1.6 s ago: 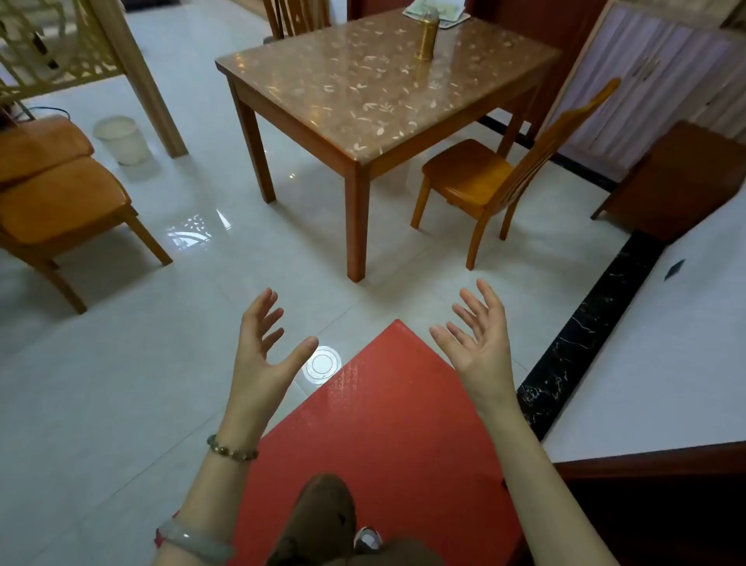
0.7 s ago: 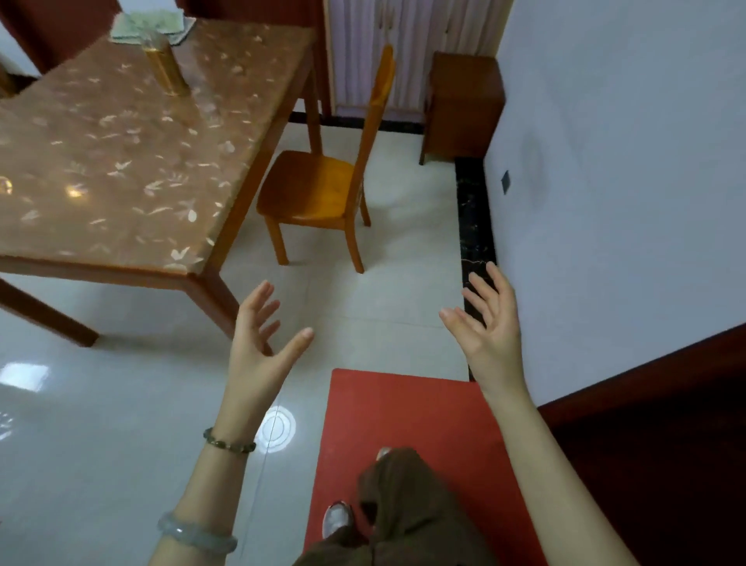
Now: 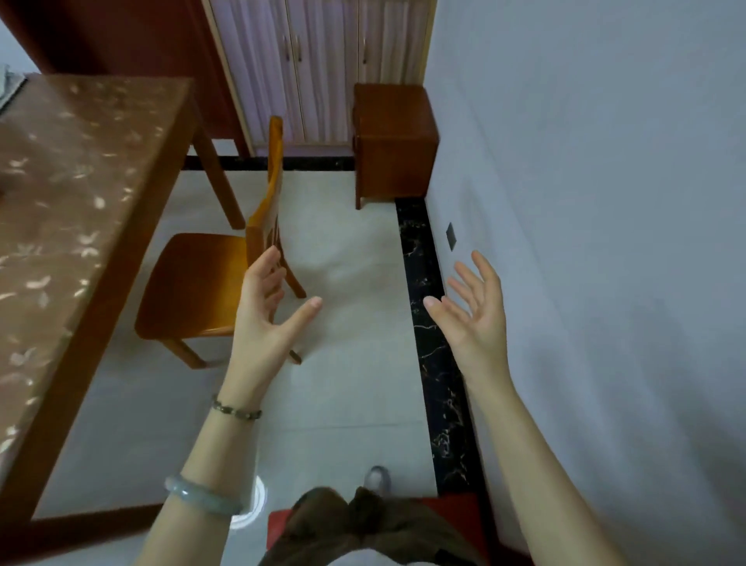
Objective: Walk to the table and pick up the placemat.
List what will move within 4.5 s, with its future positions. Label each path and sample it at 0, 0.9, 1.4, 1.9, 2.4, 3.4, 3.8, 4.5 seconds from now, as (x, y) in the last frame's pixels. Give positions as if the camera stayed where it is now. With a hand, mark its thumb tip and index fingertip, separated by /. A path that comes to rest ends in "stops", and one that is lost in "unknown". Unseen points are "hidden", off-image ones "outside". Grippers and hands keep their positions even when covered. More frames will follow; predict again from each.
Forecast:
left hand: (322, 300)/(279, 246) (333, 71)/(308, 51) (299, 17)/(271, 5) outside outside outside outside outside
right hand: (426, 300)/(468, 252) (385, 74)/(407, 50) (339, 21)/(347, 0) outside outside outside outside outside

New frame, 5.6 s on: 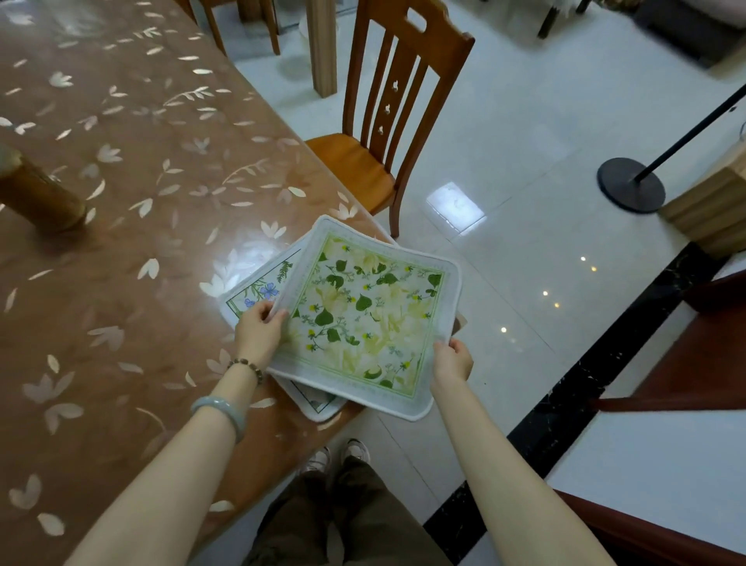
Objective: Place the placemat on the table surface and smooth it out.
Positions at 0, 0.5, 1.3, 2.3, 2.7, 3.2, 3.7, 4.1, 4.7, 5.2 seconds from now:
green and yellow floral placemat: (364, 316) (257, 301) outside outside outside outside outside outside outside outside
left hand: (285, 311)/(284, 316) (136, 362)/(133, 356) outside outside outside outside outside outside outside outside
right hand: (438, 345)/(434, 342) (344, 297)/(340, 293) (57, 418)/(49, 407) outside outside outside outside outside outside/(13, 231) (5, 236)/(24, 233)

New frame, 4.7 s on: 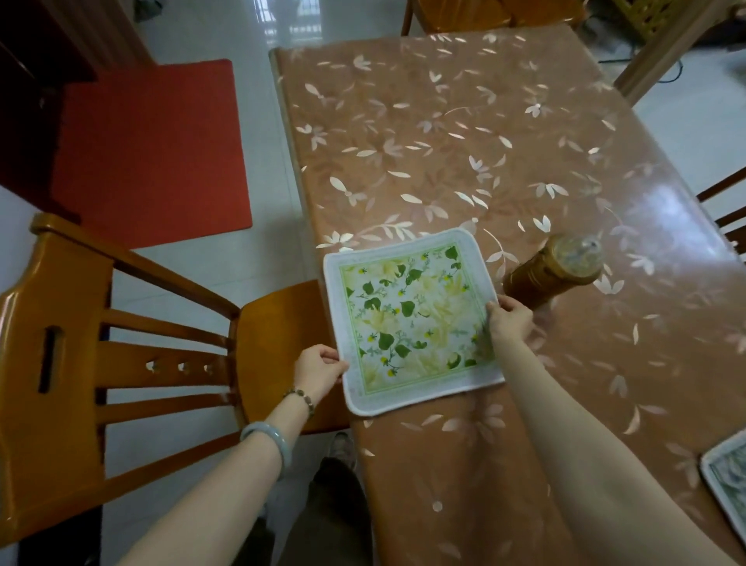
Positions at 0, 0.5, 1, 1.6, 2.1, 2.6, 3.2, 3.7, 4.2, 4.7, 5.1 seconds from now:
green and yellow floral placemat: (416, 320) (410, 323) (401, 322) (394, 341) (389, 356) (393, 342) (396, 321) (400, 307) (403, 299) (414, 288) (414, 288)
left hand: (347, 366)/(341, 360) (346, 365)/(339, 363) (365, 354)/(342, 312) (417, 276)/(411, 240) (439, 263)/(445, 234) (391, 276)/(390, 240) (365, 302)/(351, 265) (381, 388)/(384, 356) (400, 396)/(395, 355) (461, 480)/(486, 384) outside
right hand: (490, 303)/(493, 297) (490, 301)/(493, 297) (476, 320)/(488, 305) (464, 269)/(487, 250) (444, 253)/(458, 235) (463, 311)/(486, 292) (463, 352)/(494, 333) (385, 383)/(403, 354) (410, 396)/(411, 386) (549, 565)/(635, 551) outside

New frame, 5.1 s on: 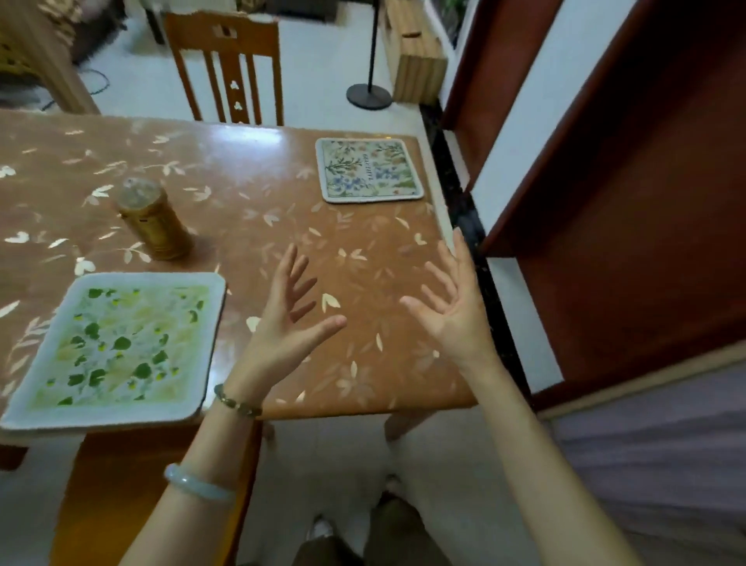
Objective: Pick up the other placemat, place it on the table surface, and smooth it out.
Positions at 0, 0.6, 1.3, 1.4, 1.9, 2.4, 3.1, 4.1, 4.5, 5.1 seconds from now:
left hand: (347, 319)/(296, 242) (560, 317)/(509, 239) (600, 261)/(557, 203) (591, 238)/(551, 186) (555, 158)/(516, 123) (518, 100)/(479, 80) (439, 90)/(403, 83) (385, 120)/(375, 145) (394, 153)/(412, 175) (408, 165)/(404, 167)
right hand: (400, 301)/(453, 229) (608, 327)/(676, 268) (633, 267)/(672, 220) (619, 244)/(653, 201) (569, 155)/(596, 109) (525, 97)/(529, 63) (443, 68)/(427, 46) (350, 111)/(321, 101) (338, 145)/(314, 149) (328, 150)/(325, 158)

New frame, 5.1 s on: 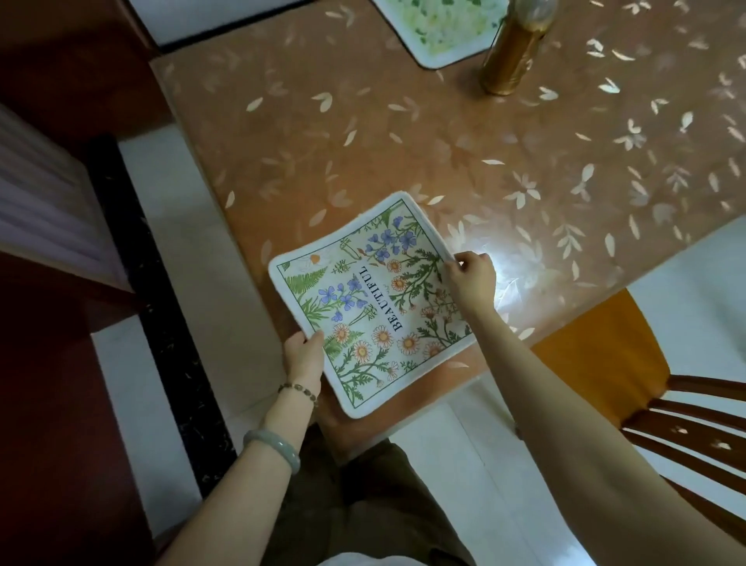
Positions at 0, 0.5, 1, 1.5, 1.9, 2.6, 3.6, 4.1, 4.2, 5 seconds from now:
blue floral placemat printed BEAUTIFUL: (373, 301) (416, 266) (542, 282) (614, 250) (614, 203) (575, 220) (569, 222) (563, 227) (563, 229) (569, 223)
left hand: (320, 335)/(326, 334) (332, 250)/(335, 248) (474, 237)/(469, 231) (553, 202)/(545, 195) (586, 131)/(580, 128) (554, 156)/(546, 154) (549, 163)/(545, 153) (617, 176)/(630, 159) (615, 176)/(629, 160) (585, 176)/(578, 149)
right hand: (448, 260)/(448, 262) (536, 288)/(528, 289) (671, 347)/(664, 344) outside/(741, 312) (686, 270)/(686, 271) (633, 275)/(634, 275) (626, 279)/(647, 279) (626, 190)/(640, 175) (622, 182)/(636, 169) (647, 214)/(669, 208)

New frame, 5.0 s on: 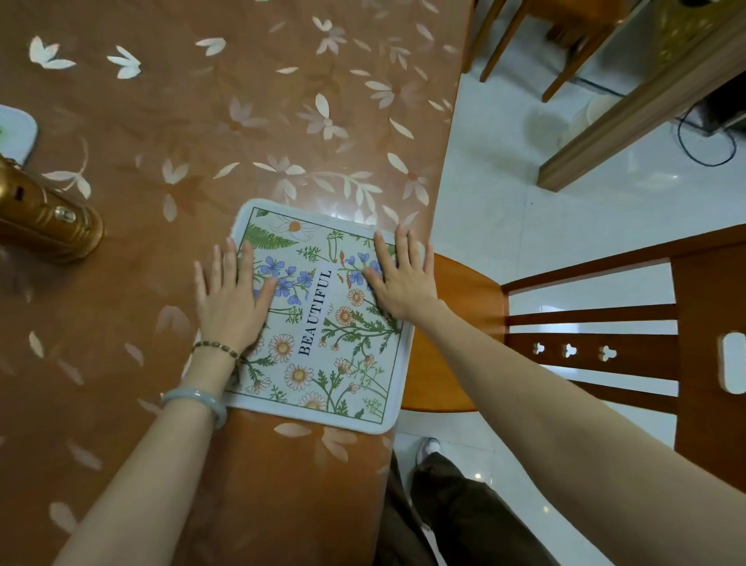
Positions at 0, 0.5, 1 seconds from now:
left hand: (275, 277)/(243, 242) (295, 368)/(260, 333) (348, 409)/(330, 374)
right hand: (366, 266)/(381, 231) (361, 354)/(375, 311) (354, 412)/(348, 370)

